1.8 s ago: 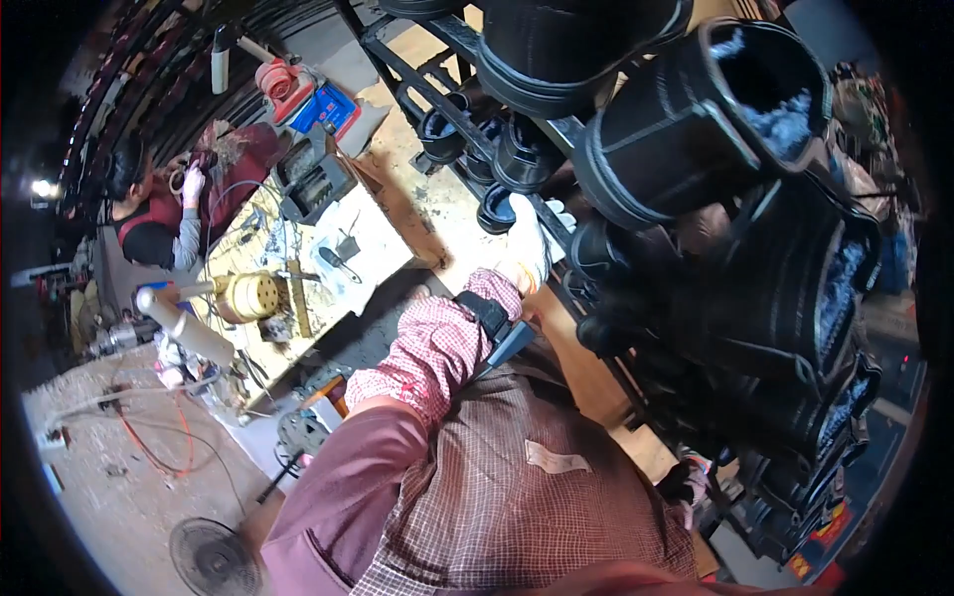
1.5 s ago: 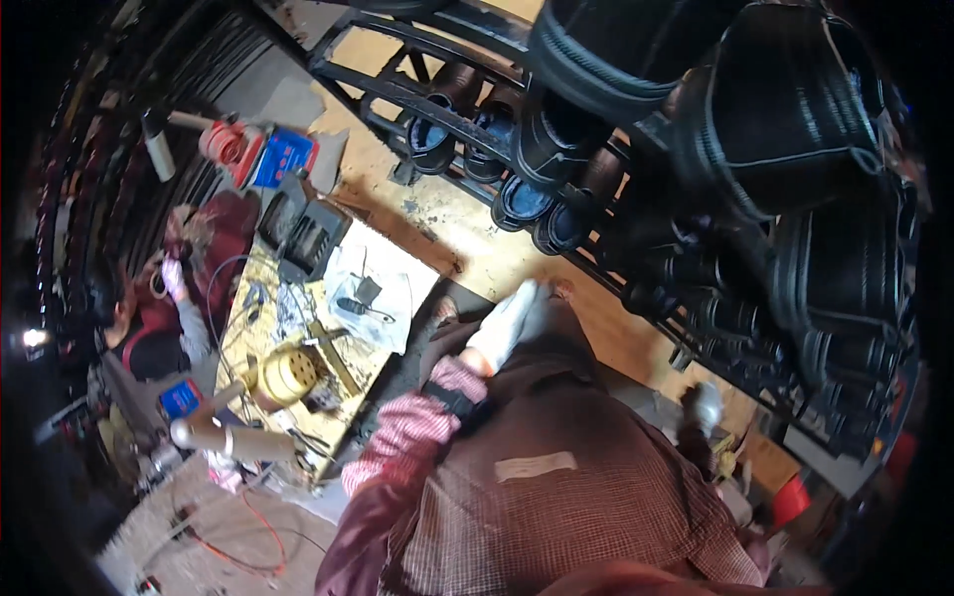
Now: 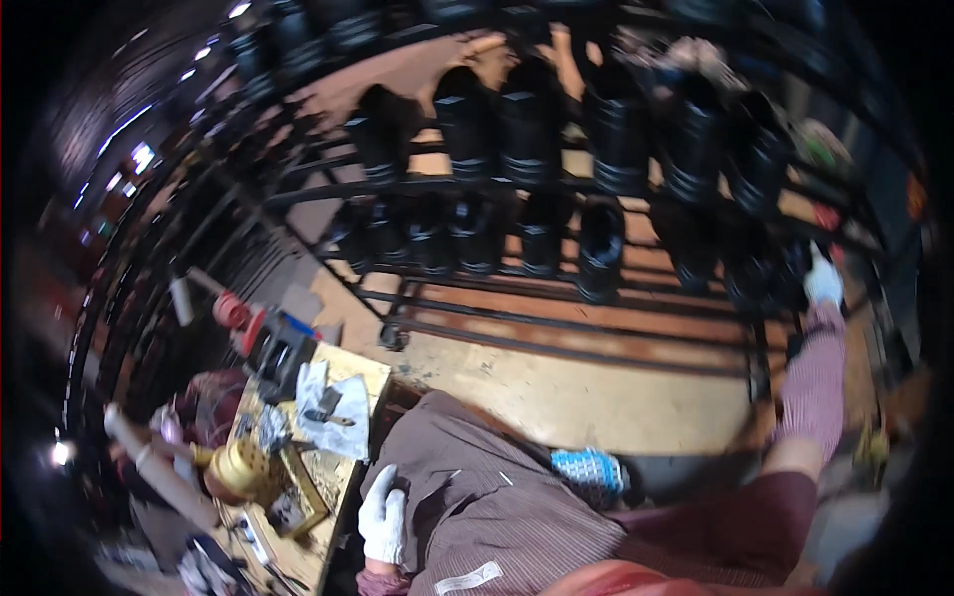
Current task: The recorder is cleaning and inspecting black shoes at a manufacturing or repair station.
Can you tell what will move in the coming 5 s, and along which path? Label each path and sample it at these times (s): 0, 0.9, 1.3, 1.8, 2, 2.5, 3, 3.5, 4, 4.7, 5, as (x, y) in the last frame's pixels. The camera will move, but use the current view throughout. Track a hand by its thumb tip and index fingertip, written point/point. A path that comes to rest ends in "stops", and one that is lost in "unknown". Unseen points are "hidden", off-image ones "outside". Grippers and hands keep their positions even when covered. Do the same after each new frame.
black fleece-lined leather shoe: (790, 273) (371, 447) (338, 551) (290, 534) (286, 544) (293, 552) (254, 552) (271, 560) (447, 448) (762, 268) (762, 268)
black fleece-lined leather shoe: hidden hidden hidden hidden hidden hidden hidden hidden (785, 271) (785, 271) (805, 271)
left hand: (396, 493)/(390, 470) (361, 535)/(361, 496) (304, 593)/(305, 551) (266, 568)/(265, 532) (266, 535)/(267, 513) (275, 569)/(266, 538) (230, 563)/(249, 580) (248, 580)/(256, 577) (348, 468)/(382, 442) (302, 430)/(339, 406) (312, 442)/(347, 418)
right hand: (816, 270)/(814, 244) (445, 508)/(414, 485) (367, 557)/(330, 543) (429, 462)/(391, 450) (416, 462)/(379, 451) (387, 485)/(351, 478) (377, 470)/(340, 467) (360, 501)/(313, 483) (484, 536)/(495, 493) (792, 266)/(801, 250) (811, 273)/(822, 257)

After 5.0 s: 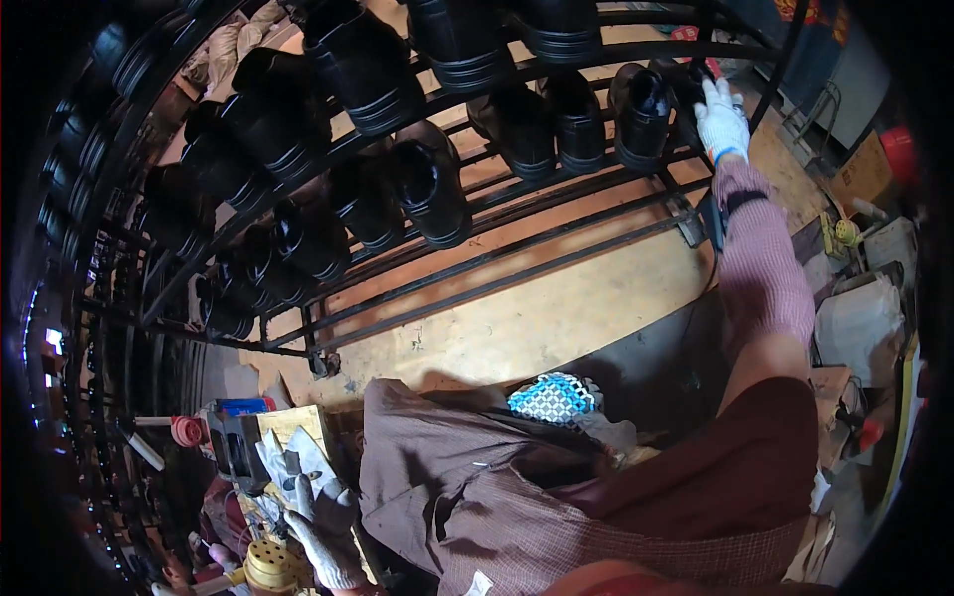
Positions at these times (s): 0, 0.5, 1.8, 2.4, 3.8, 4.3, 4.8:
black fleece-lined leather shoe: (692, 104) (574, 144) (337, 595) outside outside (401, 586) (436, 557)
small dark-handled brush: (297, 484) (297, 484) (297, 484) (297, 484) (303, 458) (272, 477) (400, 566)
left hand: (281, 514)/(300, 473) (337, 543)/(338, 506) outside outside outside outside outside/(410, 569)
right hand: (700, 104)/(706, 84) (577, 187)/(591, 162) (379, 501)/(345, 485) (356, 526)/(322, 529) (318, 455)/(290, 450) (301, 492)/(292, 480) (404, 551)/(395, 557)

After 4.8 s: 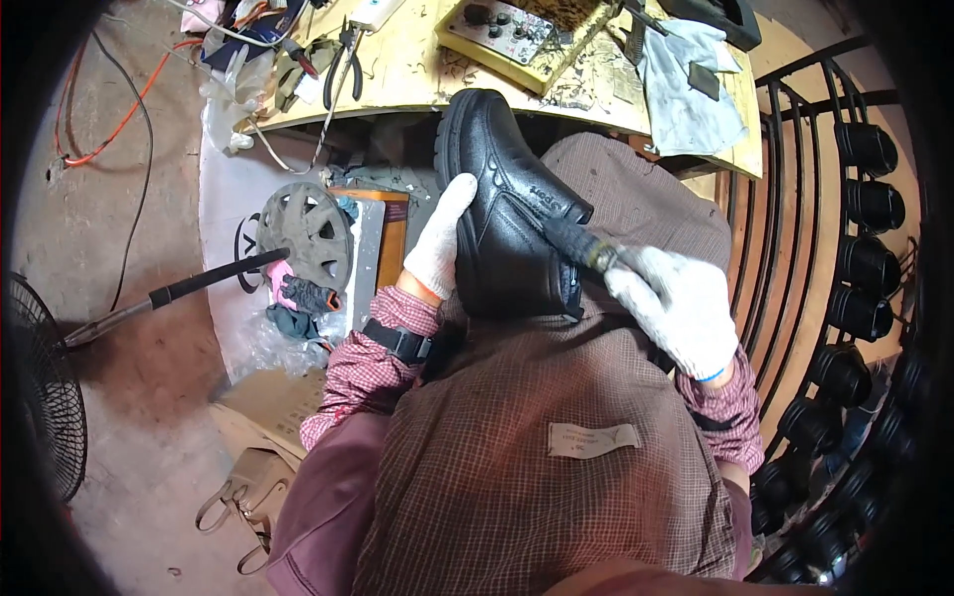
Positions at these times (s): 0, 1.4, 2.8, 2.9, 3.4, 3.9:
black fleece-lined leather shoe: (510, 209) (422, 43) (697, 235) (640, 198) (520, 82) (513, 63)
small dark-handled brush: (584, 247) (662, 85) stops
left hand: (469, 174)/(512, 180) (327, 39)/(373, 23) (656, 256)/(672, 210) (603, 233)/(596, 159) (478, 96)/(443, 61) (449, 52)/(424, 35)
right hand: (617, 278)/(612, 260) (695, 281)/(707, 237) (662, 397)/(688, 333) (660, 371)/(693, 293) (615, 249)/(639, 168) (597, 174)/(593, 118)

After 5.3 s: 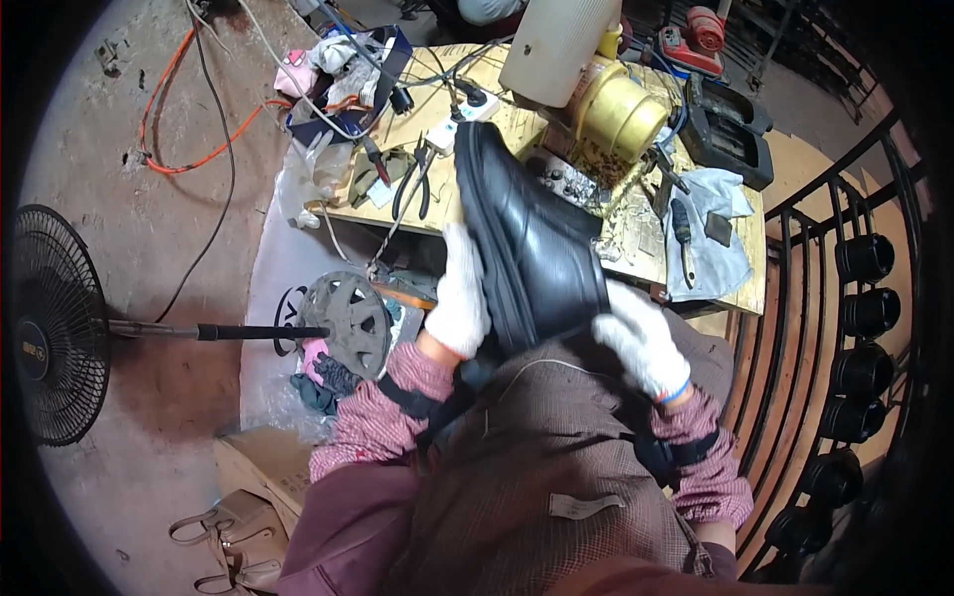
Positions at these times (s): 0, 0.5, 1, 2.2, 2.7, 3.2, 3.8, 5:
black fleece-lined leather shoe: (528, 243) (703, 365) outside hidden hidden hidden hidden hidden
black fleece-lined leather shoe: hidden hidden outside (627, 309) (514, 192) (510, 168) (510, 183) (477, 170)
left hand: (446, 223)/(497, 214) (610, 295)/(650, 305) (671, 306)/(676, 321) (552, 294)/(601, 288) (444, 184)/(502, 166) (495, 160)/(540, 153) (439, 175)/(484, 162) (444, 155)/(416, 170)
right hand: (595, 327)/(587, 293) (641, 492)/(669, 456) outside (626, 479)/(645, 432) (641, 407)/(665, 350) (679, 394)/(706, 354) (664, 389)/(688, 345) (608, 406)/(608, 400)

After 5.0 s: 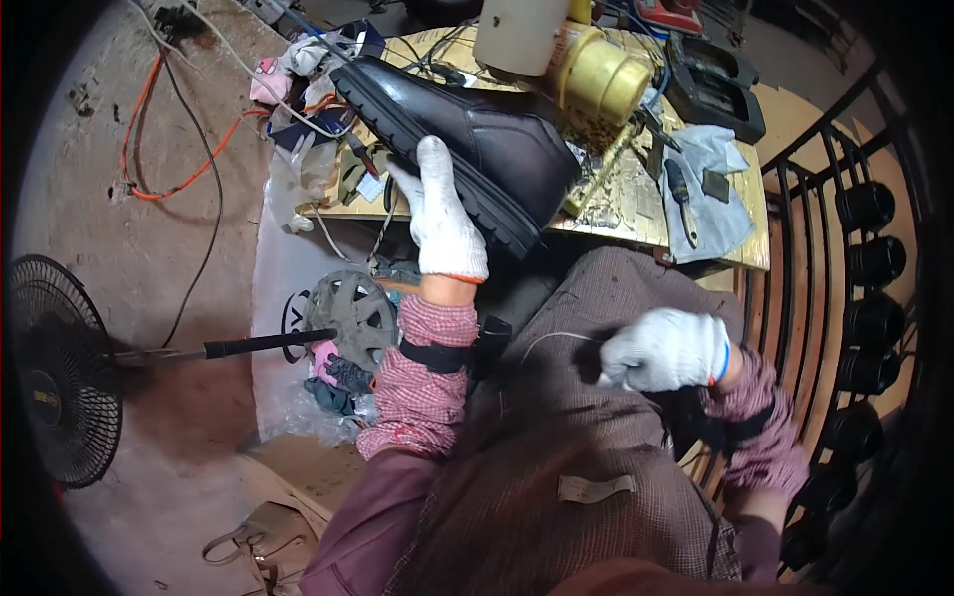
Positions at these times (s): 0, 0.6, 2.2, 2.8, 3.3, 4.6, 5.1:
black fleece-lined leather shoe: (462, 152) (447, 130) (785, 586) stops
black fleece-lined leather shoe: hidden hidden (797, 550) (664, 301) (506, 144) (474, 140) (452, 165)
left hand: (427, 141)/(402, 160) (402, 119)/(390, 140) (638, 250)/(659, 243) (508, 262)/(571, 226) (412, 152)/(458, 133) (433, 106)/(450, 102) (373, 160)/(412, 135)
right hand: (624, 378)/(623, 372) (658, 363)/(674, 308) (781, 541)/(785, 548) (658, 421)/(661, 384) (702, 355)/(727, 312) (597, 231)/(562, 185) (665, 374)/(660, 363)

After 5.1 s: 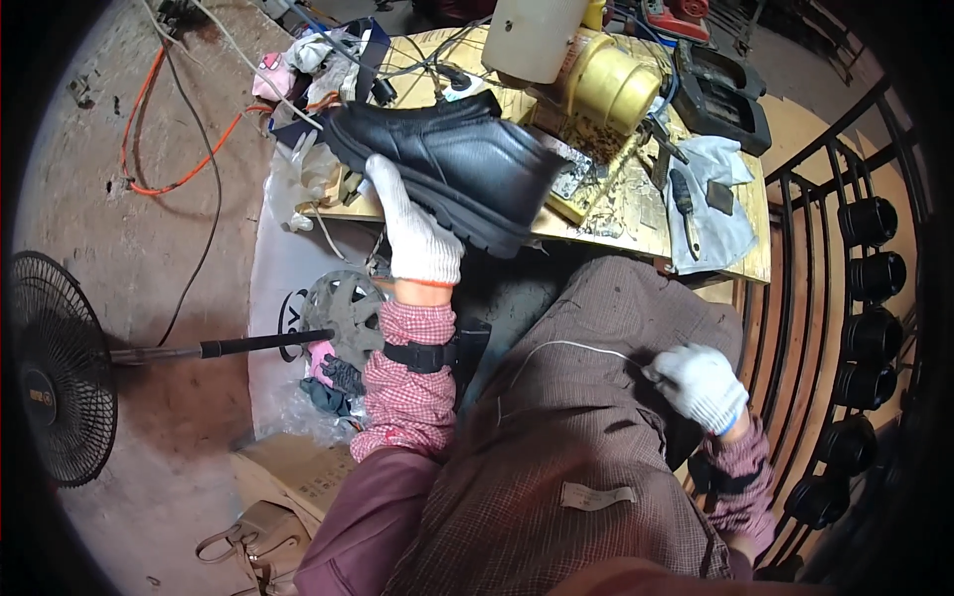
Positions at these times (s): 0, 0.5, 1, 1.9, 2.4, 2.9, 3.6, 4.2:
black fleece-lined leather shoe: (447, 171) (481, 173) (662, 321) (819, 546) hidden hidden hidden hidden
black fleece-lined leather shoe: (822, 487) (822, 487) (822, 487) (822, 487) (711, 368) (499, 183) (488, 156) (485, 208)
left hand: (368, 166)/(407, 140) (455, 171)/(491, 145) (526, 250)/(621, 252) (575, 223)/(614, 232) (546, 265)/(590, 242) (418, 169)/(476, 146) (496, 131)/(543, 121) (405, 197)/(459, 167)
right hand: (661, 381)/(656, 370) (688, 391)/(708, 351) (646, 411)/(639, 381) (813, 503)/(831, 505) (716, 471)/(735, 440) (646, 394)/(662, 330) (688, 375)/(712, 326) (688, 378)/(711, 333)

